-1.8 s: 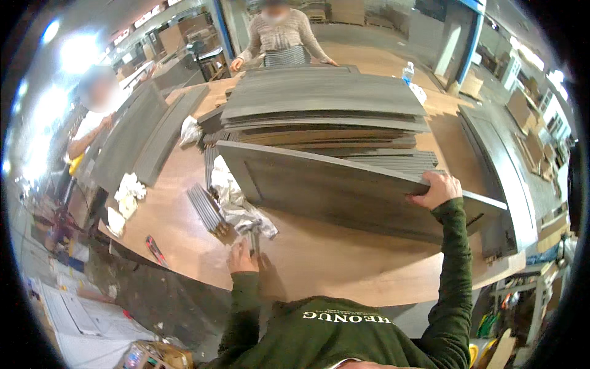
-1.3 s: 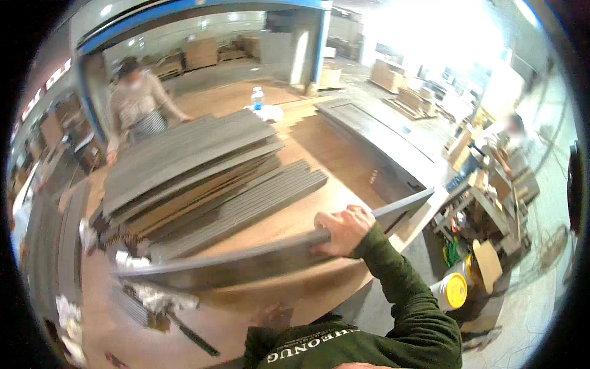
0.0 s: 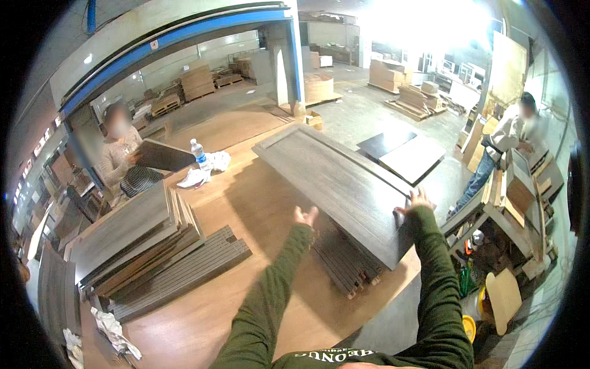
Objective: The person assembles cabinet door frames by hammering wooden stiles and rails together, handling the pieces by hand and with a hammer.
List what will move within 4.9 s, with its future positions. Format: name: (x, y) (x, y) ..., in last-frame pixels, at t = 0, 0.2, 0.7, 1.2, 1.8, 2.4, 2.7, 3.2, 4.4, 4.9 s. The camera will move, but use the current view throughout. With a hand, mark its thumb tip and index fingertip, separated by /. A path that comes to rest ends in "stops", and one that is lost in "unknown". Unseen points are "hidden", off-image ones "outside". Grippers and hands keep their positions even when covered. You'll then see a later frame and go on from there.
short gray doweled rail: hidden hidden hidden (360, 291) (299, 285) (207, 339) (191, 339) (182, 321) (242, 325) (253, 315)
long gray grooved stile: hidden hidden hidden hidden hidden (185, 291) (185, 288) (189, 327) (184, 333) (194, 333)
left hand: (316, 206)/(296, 208) (348, 214)/(320, 212) (340, 203)/(322, 203) (262, 337)/(251, 322) (244, 363)/(238, 351) (211, 352)/(207, 342) (188, 343)/(194, 343) (192, 335)/(193, 328) (244, 331)/(245, 326) (254, 327)/(258, 315)
right hand: (397, 210)/(413, 190) (405, 212)/(431, 198) (401, 217)/(419, 216) (350, 302)/(358, 297) (311, 306)/(314, 309) (240, 288)/(253, 273) (244, 263)/(262, 244) (259, 321)/(261, 312) (263, 333)/(263, 326) (252, 333)/(266, 310)

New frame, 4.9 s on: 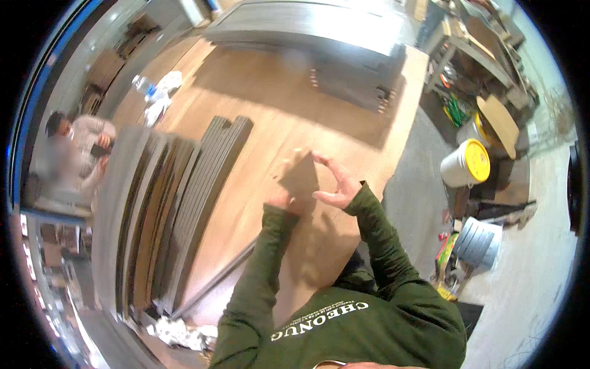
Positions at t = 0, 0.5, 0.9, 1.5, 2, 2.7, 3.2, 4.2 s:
claw hammer: hidden (210, 341) (206, 330) (218, 117) (253, 147) (238, 99) (202, 212) (256, 87)
short gray doweled rail: (301, 179) (320, 130) (328, 115) (290, 136) (286, 135) (285, 138) (288, 112) (297, 114)
long gray grooved stile: (251, 249) (220, 269) (228, 249) (255, 225) (250, 232) (250, 232) (236, 234) (249, 220)
left hand: (309, 192)/(305, 175) (223, 336)/(213, 339) (220, 322)/(215, 321) (230, 161)/(208, 110) (245, 155)/(238, 115) (245, 138)/(228, 94) (211, 231)/(195, 195) (250, 119)/(241, 74)
right hand: (314, 195)/(316, 155) (301, 144)/(320, 109) (317, 119)/(322, 103) (277, 150)/(297, 117) (272, 153)/(290, 121) (279, 153)/(295, 124) (273, 134)/(288, 97) (281, 130)/(298, 101)

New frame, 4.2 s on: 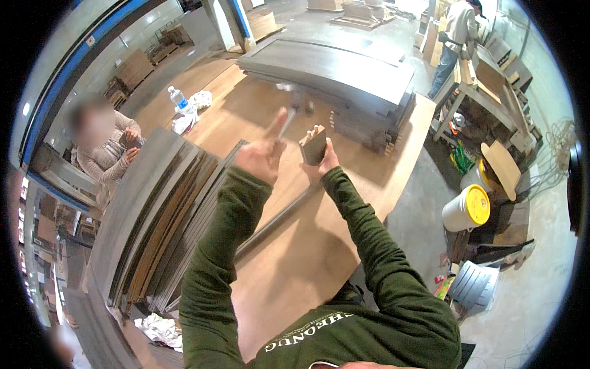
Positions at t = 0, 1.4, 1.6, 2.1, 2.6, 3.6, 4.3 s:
claw hammer: (287, 123) (192, 348) (193, 354) stops
short gray doweled rail: (313, 150) (373, 127) (357, 137) (334, 151) (328, 159) (323, 152) (322, 151)
long gray grooved stile: (260, 235) (285, 238) (283, 261) (272, 269) (271, 266) (266, 268) (269, 271)
thin gray center panel: (131, 201) (131, 201) (131, 201) (131, 207) (135, 198) (261, 232) (266, 235)
left hand: (279, 147)/(277, 111) (209, 346)/(196, 344) (197, 345)/(184, 342) (137, 251)/(124, 241) (128, 231)/(124, 223) (206, 267)/(200, 276) (223, 269)/(218, 286)
right hand: (298, 162)/(315, 139) (361, 127)/(369, 107) (351, 135)/(360, 114) (320, 164)/(330, 144) (314, 169)/(326, 145) (317, 163)/(322, 125) (306, 149)/(318, 137)

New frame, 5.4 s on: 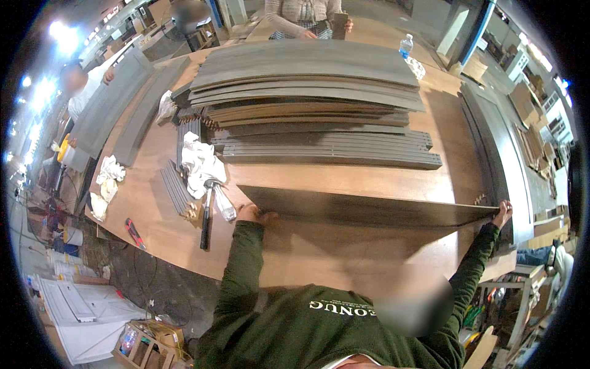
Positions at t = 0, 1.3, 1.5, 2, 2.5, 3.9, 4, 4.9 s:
short gray doweled rail: (493, 217) (489, 218) (487, 218) (487, 218) (488, 218) (484, 222) (481, 220) (484, 216)
long gray grooved stile: (364, 224) (374, 229) (380, 234) (375, 227) (389, 231) (382, 239) (377, 239) (357, 224)
thin gray center panel: (364, 208) (378, 214) (380, 214) (377, 210) (388, 213) (387, 216) (382, 216) (357, 212)
left hand: (272, 211)/(266, 207) (249, 215)/(246, 205) (246, 201)/(241, 193) (249, 206)/(243, 194) (251, 204)/(244, 191) (260, 198)/(250, 184) (256, 202)/(247, 186) (267, 217)/(264, 210)
right hand: (503, 202)/(507, 201) (497, 202)/(504, 204) (496, 202)/(504, 205) (498, 201)/(504, 203) (497, 203)/(502, 205) (492, 208)/(502, 204) (491, 204)/(500, 200) (401, 213)/(406, 204)

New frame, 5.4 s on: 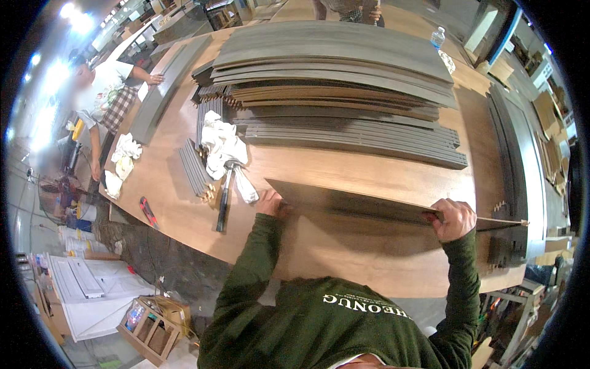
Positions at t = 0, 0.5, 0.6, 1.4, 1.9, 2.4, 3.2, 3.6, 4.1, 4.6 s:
short gray doweled rail: (505, 227) (507, 232) (511, 232) (513, 233) (515, 236) (515, 228) (516, 223) stops
long gray grooved stile: (373, 221) (377, 215) (386, 213) (386, 209) (390, 210) (392, 210) stops
thin gray center panel: (378, 207) (390, 198) (398, 195) (401, 190) (405, 192) (407, 192) (405, 189) (405, 193) (409, 193) (408, 190)
short gray doweled rail: (187, 170) (187, 170) (187, 170) (198, 172) (175, 180) (243, 157) (291, 155) (285, 163) (282, 163) (273, 158)
left hand: (289, 208)/(280, 201) (226, 189)/(216, 179) (208, 188)/(189, 183) (200, 173)/(206, 176) (172, 197)/(176, 191) (249, 151)/(229, 126) (311, 161)/(288, 135) (305, 169)/(288, 147) (304, 167)/(282, 146) (283, 158)/(263, 140)
right hand: (429, 215)/(438, 210) (440, 210)/(449, 204) (449, 206)/(456, 201) (450, 205)/(459, 198) (450, 207)/(459, 200) (450, 204)/(458, 196) (445, 200)/(457, 195) stops

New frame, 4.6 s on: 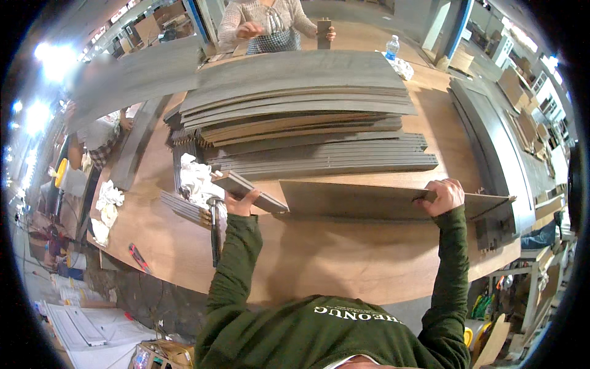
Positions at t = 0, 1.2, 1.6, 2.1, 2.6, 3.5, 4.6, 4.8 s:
claw hammer: (215, 232) (215, 232) (215, 232) (215, 232) (217, 223) (183, 199) (232, 196) (230, 192)
short gray doweled rail: (493, 207) (499, 221) (495, 221) (502, 224) (502, 217) (501, 214) (501, 211) (501, 209)
long gray grooved stile: (373, 220) (386, 228) (390, 231) (401, 234) (396, 230) (394, 228) (396, 226) (397, 223)
thin gray center panel: (383, 201) (412, 205) (405, 205) (411, 206) (404, 203) (403, 202) stops
short gray doweled rail: (252, 193) (262, 185) (273, 189) (265, 186) (266, 190) (265, 193) (269, 192) (269, 187)
left hand: (261, 192)/(240, 177) (283, 191)/(265, 171) (293, 193)/(274, 172) (283, 186)/(268, 171) (223, 226)/(211, 223) (186, 212)/(190, 199) (225, 211)/(219, 195) (232, 214)/(227, 198)
right hand: (420, 204)/(430, 193) (300, 191)/(299, 174) (298, 186)/(292, 170) (281, 190)/(280, 169) (268, 185)/(274, 175) (265, 187)/(276, 179) (270, 182)/(276, 175) (272, 182)/(279, 175)

